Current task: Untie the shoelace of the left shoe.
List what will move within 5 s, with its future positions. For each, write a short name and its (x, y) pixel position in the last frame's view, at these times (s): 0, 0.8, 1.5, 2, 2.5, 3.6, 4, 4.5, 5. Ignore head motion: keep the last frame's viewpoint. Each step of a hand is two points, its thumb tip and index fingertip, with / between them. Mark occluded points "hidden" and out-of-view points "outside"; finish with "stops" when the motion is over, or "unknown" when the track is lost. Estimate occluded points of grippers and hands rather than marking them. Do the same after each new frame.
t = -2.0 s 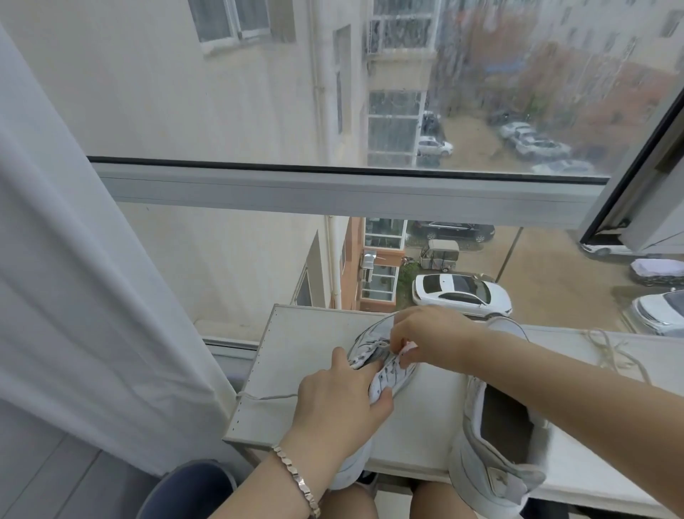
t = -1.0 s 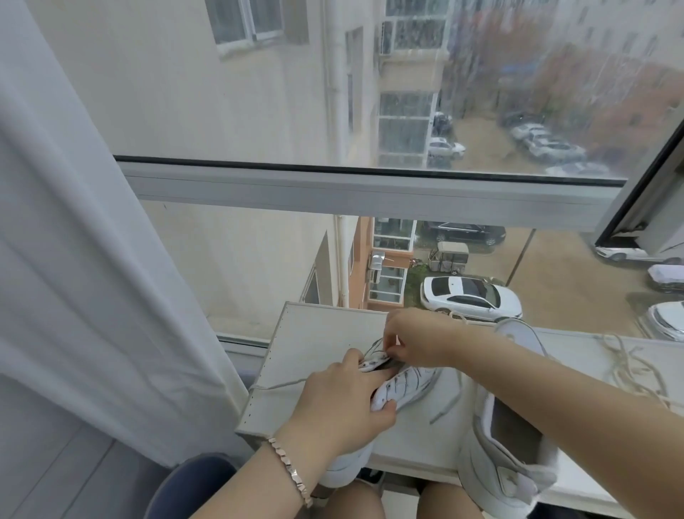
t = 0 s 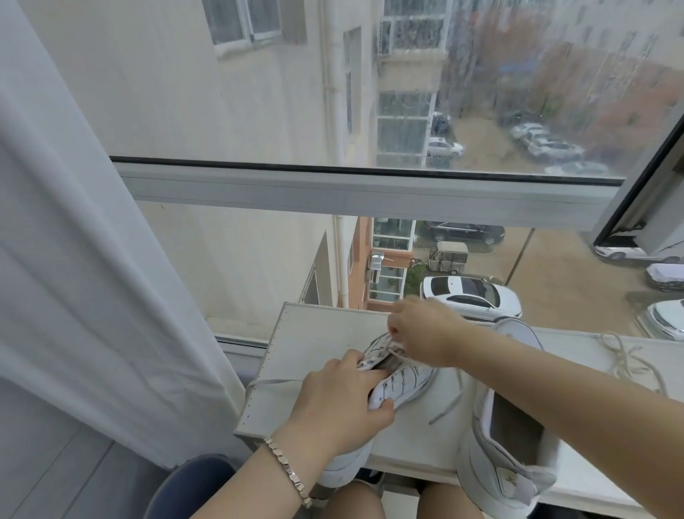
flat white shoelace: (393, 349) (381, 351) (396, 355) (435, 336) (381, 353) (386, 352) (426, 351) (434, 356) (413, 352)
left hand: (390, 394)/(394, 364) (391, 395)/(395, 367) (391, 395)/(394, 365) (390, 395)/(393, 366) (392, 395)/(395, 367) (389, 391)/(389, 369) (389, 393)/(395, 368) (391, 393)/(392, 372) (366, 385)/(371, 364)
right hand: (399, 329)/(392, 330) (380, 350)/(374, 345) (375, 355)/(374, 345) (475, 309)/(461, 310) (379, 349)/(385, 348) (393, 343)/(405, 351) (407, 320)/(417, 315) (384, 325)/(398, 344) (401, 297)/(420, 304)

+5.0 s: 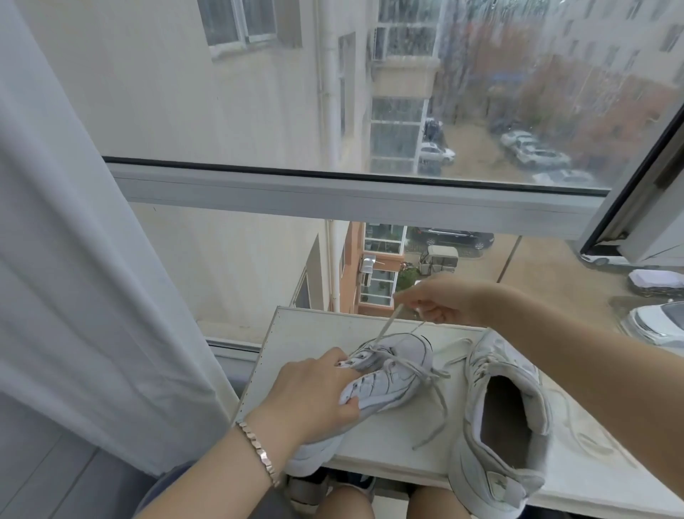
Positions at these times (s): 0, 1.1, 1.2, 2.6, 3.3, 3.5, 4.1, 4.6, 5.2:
flat white shoelace: (406, 357) (393, 369) (394, 369) (414, 373) (410, 368) (407, 375) (408, 372) (412, 350) (406, 377)
left hand: (359, 390)/(364, 369) (381, 389)/(371, 370) (379, 387)/(373, 370) (377, 386)/(374, 376) (379, 375)/(371, 365) stops
right hand: (394, 302)/(412, 310) (376, 348)/(375, 345) (377, 343)/(378, 344) (399, 350)/(406, 360) (403, 335)/(404, 328) (380, 353)/(402, 362) (389, 354)/(409, 358) (440, 320)/(457, 311) (394, 357)/(387, 352)

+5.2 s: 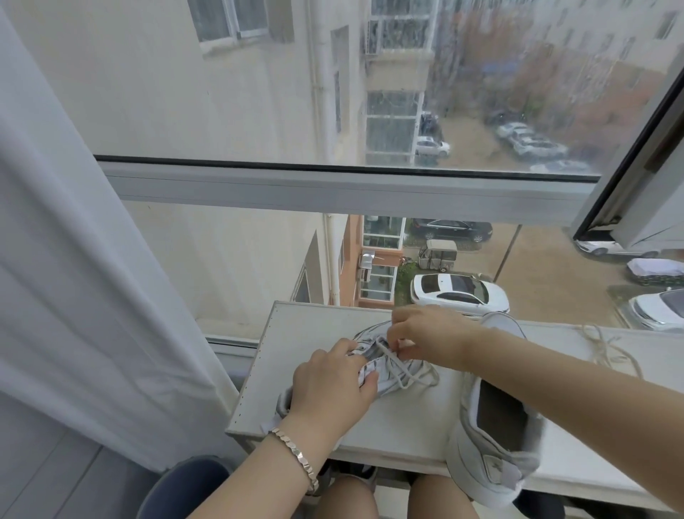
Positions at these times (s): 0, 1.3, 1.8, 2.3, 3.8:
flat white shoelace: (404, 366) (434, 337) (402, 360) (446, 341) (417, 359)
right hand: (392, 347)/(384, 342) (472, 278)/(482, 288) (394, 347)/(391, 338) (482, 320)/(493, 315) (382, 333)/(399, 340)

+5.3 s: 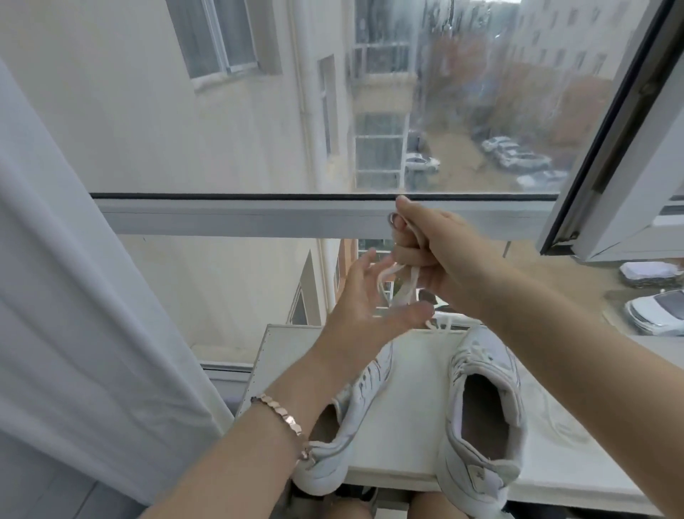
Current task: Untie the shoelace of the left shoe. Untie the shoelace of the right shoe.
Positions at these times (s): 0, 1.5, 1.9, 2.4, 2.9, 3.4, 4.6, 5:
white sneaker: (481, 417) (481, 417) (481, 417) (481, 417) (481, 417) (481, 417) (431, 430) (433, 430)
flat white shoelace: (406, 280) outside outside outside outside hidden hidden hidden
flat white shoelace: (466, 360) hidden hidden hidden hidden hidden (428, 378) (425, 381)
left hand: (444, 312)/(392, 253) (75, 383)/(82, 373) outside/(119, 502) outside (140, 471)/(150, 460) (410, 410)/(377, 378) (397, 402)/(414, 372) (409, 380)/(415, 365)
right hand: (388, 201)/(399, 226) (56, 504)/(101, 499) (67, 516)/outside (159, 495)/(151, 499) (167, 474)/(161, 475) (460, 340)/(462, 343) (443, 407)/(413, 393) (445, 415)/(422, 422)

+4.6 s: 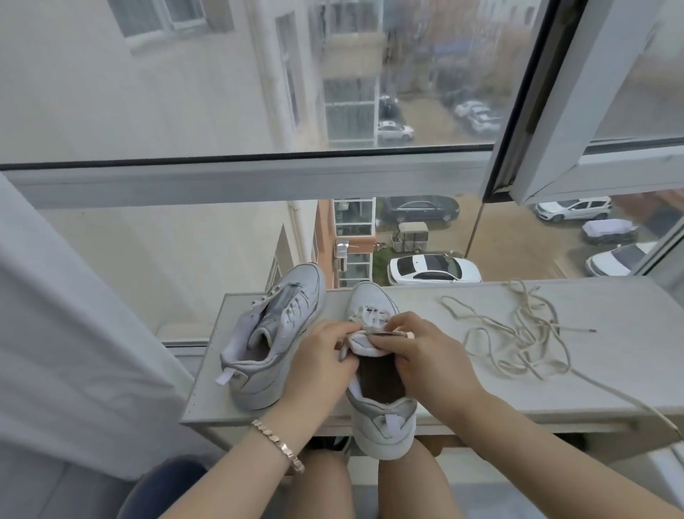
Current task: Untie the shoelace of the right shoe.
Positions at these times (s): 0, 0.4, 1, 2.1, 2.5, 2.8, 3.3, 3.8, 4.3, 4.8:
flat white shoelace: (374, 327) (369, 330) (366, 320) (362, 318) (362, 317) (365, 316) (375, 324) (376, 321) (375, 318) (363, 313)
left hand: (348, 353)/(364, 324) (359, 332)/(365, 318) (369, 326)/(370, 319) (359, 306)/(365, 312) (366, 311)/(369, 313) (360, 305)/(367, 310) (385, 327)/(376, 317) (373, 319)/(370, 324) (358, 310)/(369, 312) (340, 291)/(345, 308)
right hand: (390, 353)/(362, 343) (389, 359)/(366, 367) (361, 305)/(372, 327) (374, 310)/(377, 314) (365, 323)/(372, 336) (371, 320)/(385, 340) (379, 314)/(377, 333) (382, 313)/(385, 329) (380, 312)/(384, 333) (384, 311)/(390, 330)

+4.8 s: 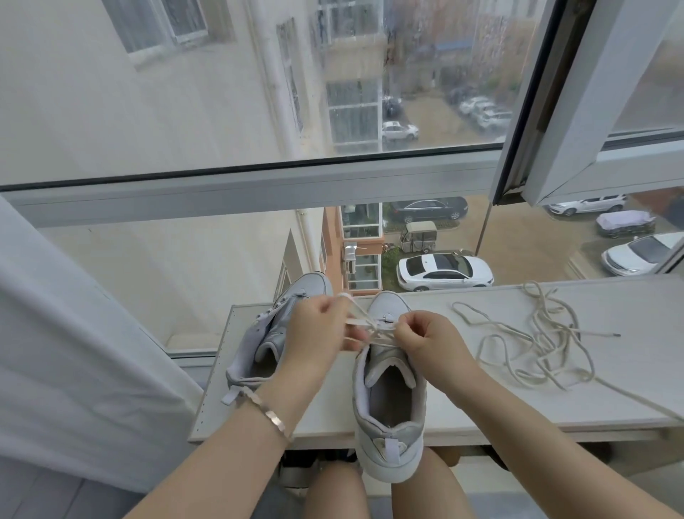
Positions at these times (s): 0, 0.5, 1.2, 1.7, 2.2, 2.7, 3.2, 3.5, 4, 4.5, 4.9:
flat white shoelace: (372, 324) (364, 325) (386, 356) (385, 336) (380, 331) (383, 331) (374, 330) (377, 334) (369, 331) (378, 315) (397, 319)
left hand: (347, 302)/(353, 320) (355, 297)/(361, 307) (399, 337)/(397, 335) (379, 336)/(380, 336) (371, 333)/(370, 333) (371, 331)/(371, 335) (365, 331)/(368, 330) (379, 331)/(382, 325) (360, 312)/(372, 323) (366, 334)/(373, 306) (385, 321)/(388, 334)
right hand: (393, 321)/(400, 342) (364, 330)/(366, 325) (379, 344)/(381, 347) (382, 343)/(383, 354) (383, 335)/(391, 347) (378, 334)/(388, 347) (374, 331)/(382, 349) (375, 327)/(374, 347) (382, 332)/(383, 344) (374, 323)/(386, 350) (417, 294)/(426, 308)

